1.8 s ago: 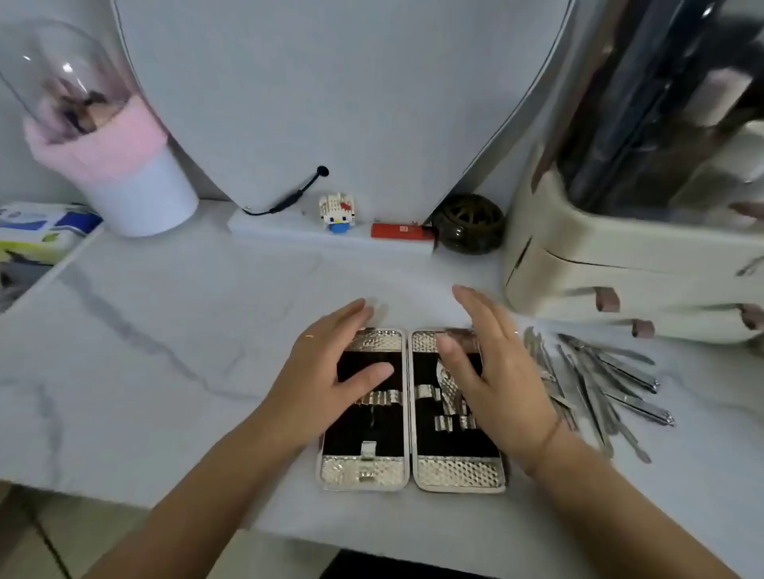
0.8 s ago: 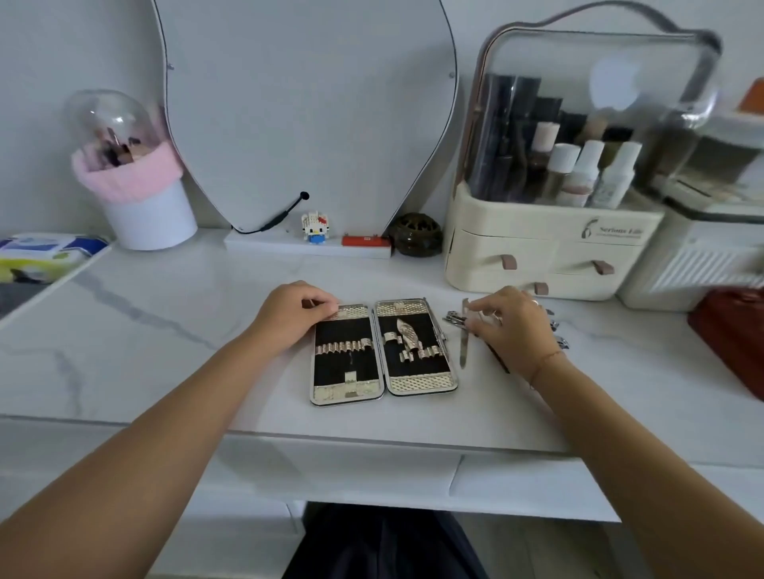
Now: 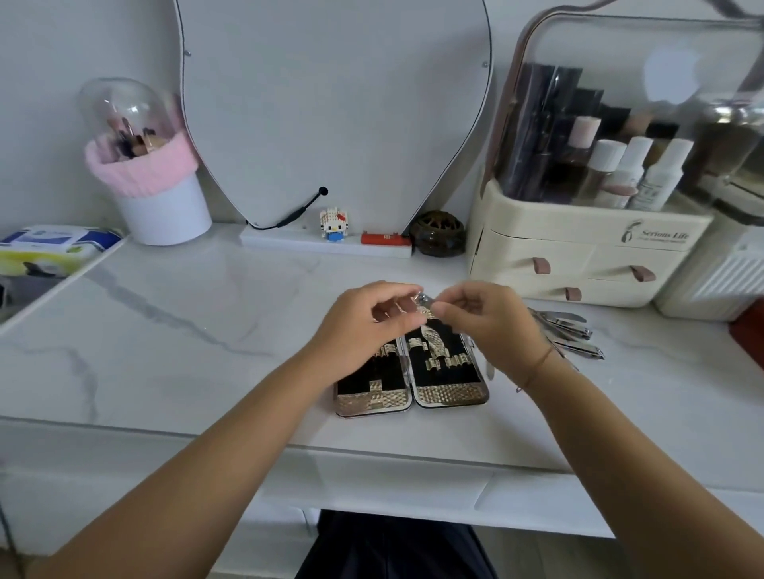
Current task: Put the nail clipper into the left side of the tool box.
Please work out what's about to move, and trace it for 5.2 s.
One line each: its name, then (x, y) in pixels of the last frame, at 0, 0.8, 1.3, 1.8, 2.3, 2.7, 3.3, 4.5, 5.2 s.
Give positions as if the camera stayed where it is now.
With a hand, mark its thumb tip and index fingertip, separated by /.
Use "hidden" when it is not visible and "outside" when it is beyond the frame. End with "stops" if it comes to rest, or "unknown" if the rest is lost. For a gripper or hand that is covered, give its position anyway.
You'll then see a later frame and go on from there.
silver nail clipper: (423, 303) (396, 326) (378, 356) (348, 366) (338, 381) (349, 388) (367, 387) (373, 391) (364, 394)
left hand: (423, 316)/(425, 289) (388, 321)/(396, 322) (381, 364)/(378, 352) (345, 365)/(348, 352) (338, 381)/(340, 367) (344, 391)/(351, 379) (363, 394)/(374, 373) (356, 390)/(370, 379) (345, 385)/(357, 381)
right hand: (430, 306)/(432, 309) (405, 336)/(405, 346) (387, 351)/(389, 357) (383, 352)/(379, 353) (420, 371)/(410, 365) (419, 372)/(407, 365) (420, 373)/(408, 364) (421, 372)/(405, 363) (384, 388)/(381, 378)

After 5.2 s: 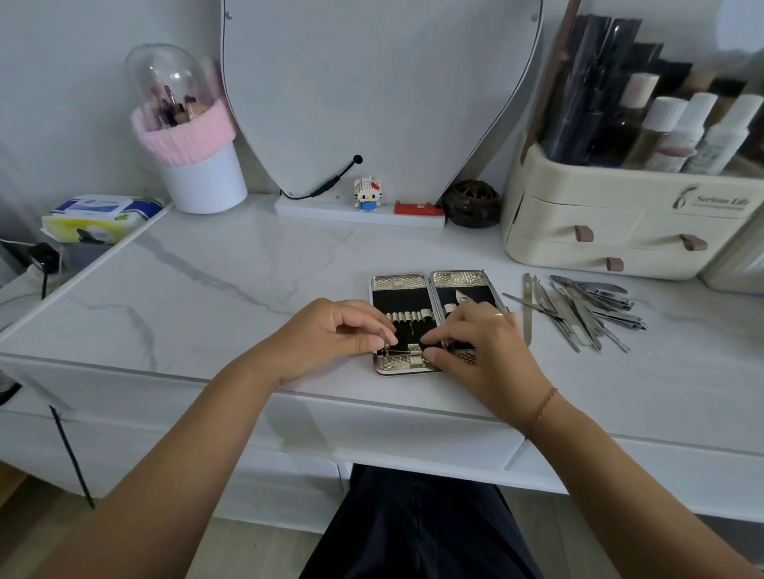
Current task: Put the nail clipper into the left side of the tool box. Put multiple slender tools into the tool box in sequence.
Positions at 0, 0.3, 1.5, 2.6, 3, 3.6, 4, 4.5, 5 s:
slender metal manicure tool: (531, 306) (531, 306) (531, 306) (530, 304) (529, 303) (470, 302) (413, 280) (382, 295) (377, 300)
left hand: (386, 344)/(397, 340) (395, 357)/(404, 344) (404, 355)/(409, 339) (403, 322)/(404, 303) (393, 310)/(391, 281) (421, 292)/(422, 273) (409, 291)/(417, 292) (384, 343)/(369, 271) (382, 348)/(374, 269)
right hand: (423, 348)/(420, 340) (424, 349)/(422, 348) (427, 350)/(428, 352) (490, 318)/(485, 313) (541, 302)/(540, 300) (483, 296)/(484, 301) (427, 266)/(422, 269) (385, 264)/(388, 263) (380, 269)/(375, 275)

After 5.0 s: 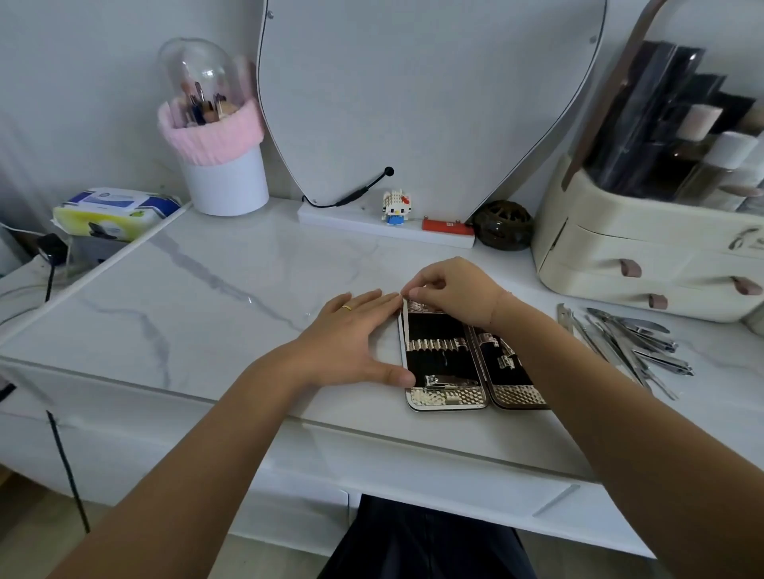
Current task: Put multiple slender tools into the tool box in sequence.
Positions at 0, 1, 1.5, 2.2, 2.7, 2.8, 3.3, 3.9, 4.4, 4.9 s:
slender metal manicure tool: (406, 322) (407, 339) (415, 338) stops
slender metal tool with angled tip: hidden hidden (603, 369) (618, 374) (630, 382) (624, 377) (605, 394) (606, 402) (604, 419) (604, 480)
left hand: (415, 379)/(404, 289) (418, 371)/(401, 292) (422, 347)/(407, 290) (420, 342)/(406, 290) stops
right hand: (410, 290)/(404, 295) (433, 316)/(404, 306) (591, 337)/(592, 336) (591, 352)/(607, 365) (596, 359)/(595, 358) (595, 362)/(594, 362) (596, 387)/(605, 392) (605, 397)/(611, 399) (611, 422)/(605, 418) (609, 475)/(612, 468)

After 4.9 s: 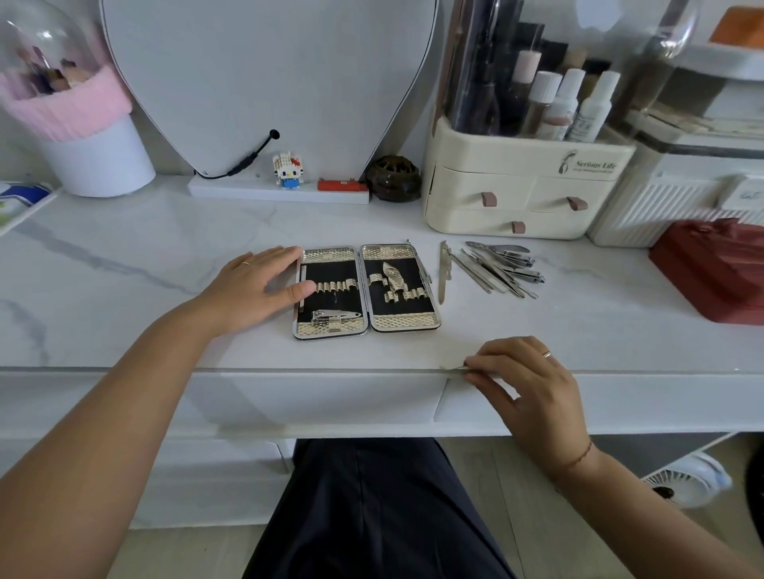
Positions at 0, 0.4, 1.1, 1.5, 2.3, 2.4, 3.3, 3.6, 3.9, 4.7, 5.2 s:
slender metal tool with angled tip: (467, 369) (442, 359) (439, 335) (323, 251) (309, 283) (309, 286) stops
thin metal pick: hidden hidden hidden hidden hidden hidden (465, 271) (459, 269) (458, 267) (448, 264) (408, 246)
right hand: (471, 365)/(474, 359) (453, 348)/(450, 346) (440, 337)/(437, 340) (328, 228)/(327, 213) (311, 250)/(302, 256) (314, 254)/(300, 257) (467, 261)/(470, 263) (461, 261)/(469, 276) (464, 259)/(481, 264) (456, 258)/(471, 253) (403, 246)/(400, 250)

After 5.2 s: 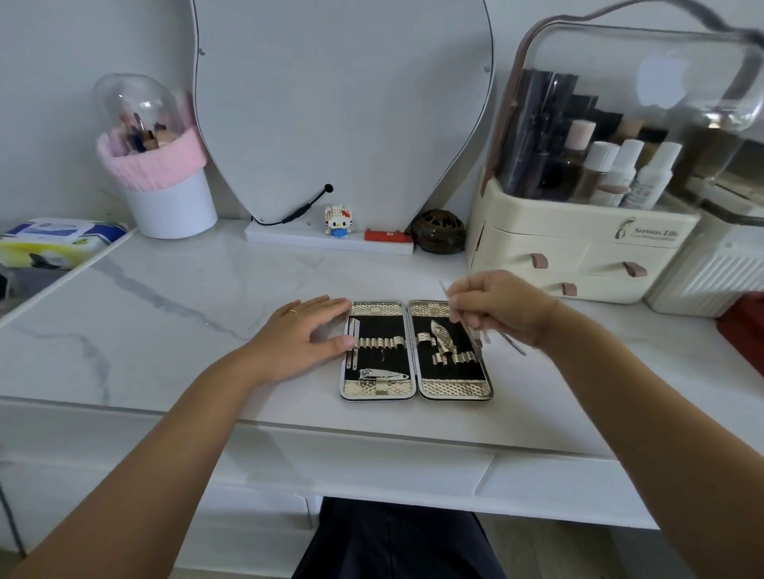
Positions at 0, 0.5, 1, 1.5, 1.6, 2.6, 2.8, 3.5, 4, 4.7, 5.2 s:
thin metal pick: (455, 306) (375, 310) (365, 321) (363, 326) (362, 327) (365, 323) (362, 325) (362, 328) stops
right hand: (450, 305)/(447, 309) (374, 290)/(376, 274) (363, 302)/(365, 288) (366, 293)/(360, 297) (363, 297)/(358, 301) (384, 296)/(365, 300) stops

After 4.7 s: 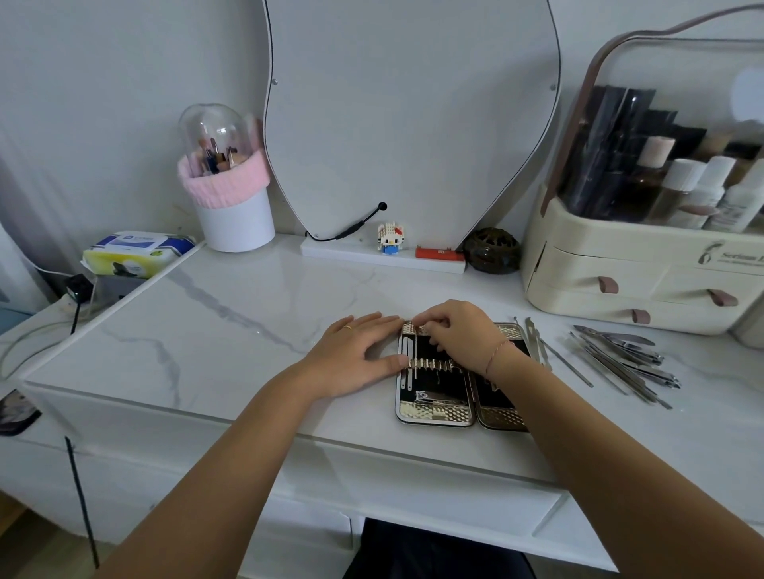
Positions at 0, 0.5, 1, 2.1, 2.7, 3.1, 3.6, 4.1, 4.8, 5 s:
slim flat metal stick: (567, 363) (567, 363) (567, 363) (567, 363) (568, 363) (569, 363) (565, 357) (570, 374) (601, 437) (603, 455)
right hand: (432, 318)/(412, 321) (436, 319)/(413, 322) (439, 312)/(420, 313) (432, 318)/(415, 322) (449, 317)/(432, 309) (561, 354)/(568, 356) (587, 351)/(597, 360) (580, 364)/(580, 380) (604, 462)/(604, 418) (599, 494)/(607, 440)

